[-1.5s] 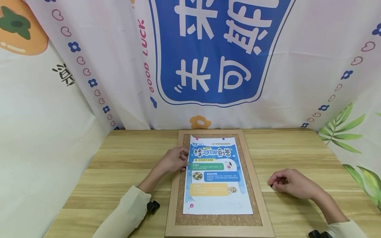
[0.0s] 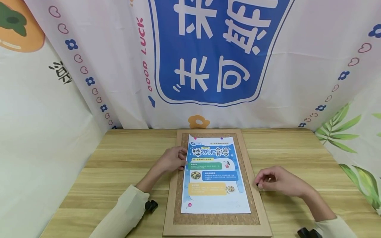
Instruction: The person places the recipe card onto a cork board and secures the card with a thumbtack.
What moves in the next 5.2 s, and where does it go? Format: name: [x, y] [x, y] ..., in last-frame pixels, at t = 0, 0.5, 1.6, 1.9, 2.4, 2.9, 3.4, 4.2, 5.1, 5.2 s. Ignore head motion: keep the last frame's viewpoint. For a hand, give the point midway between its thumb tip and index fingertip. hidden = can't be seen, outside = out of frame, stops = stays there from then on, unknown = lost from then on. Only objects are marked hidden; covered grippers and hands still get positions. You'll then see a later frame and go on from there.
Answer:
black thumbtack: [258, 185] [253, 188] [239, 192] [237, 198] [235, 201] [234, 202] stops
right hand: [252, 185] [248, 187] [234, 192] [232, 197] [230, 200] [229, 202] [230, 203] stops

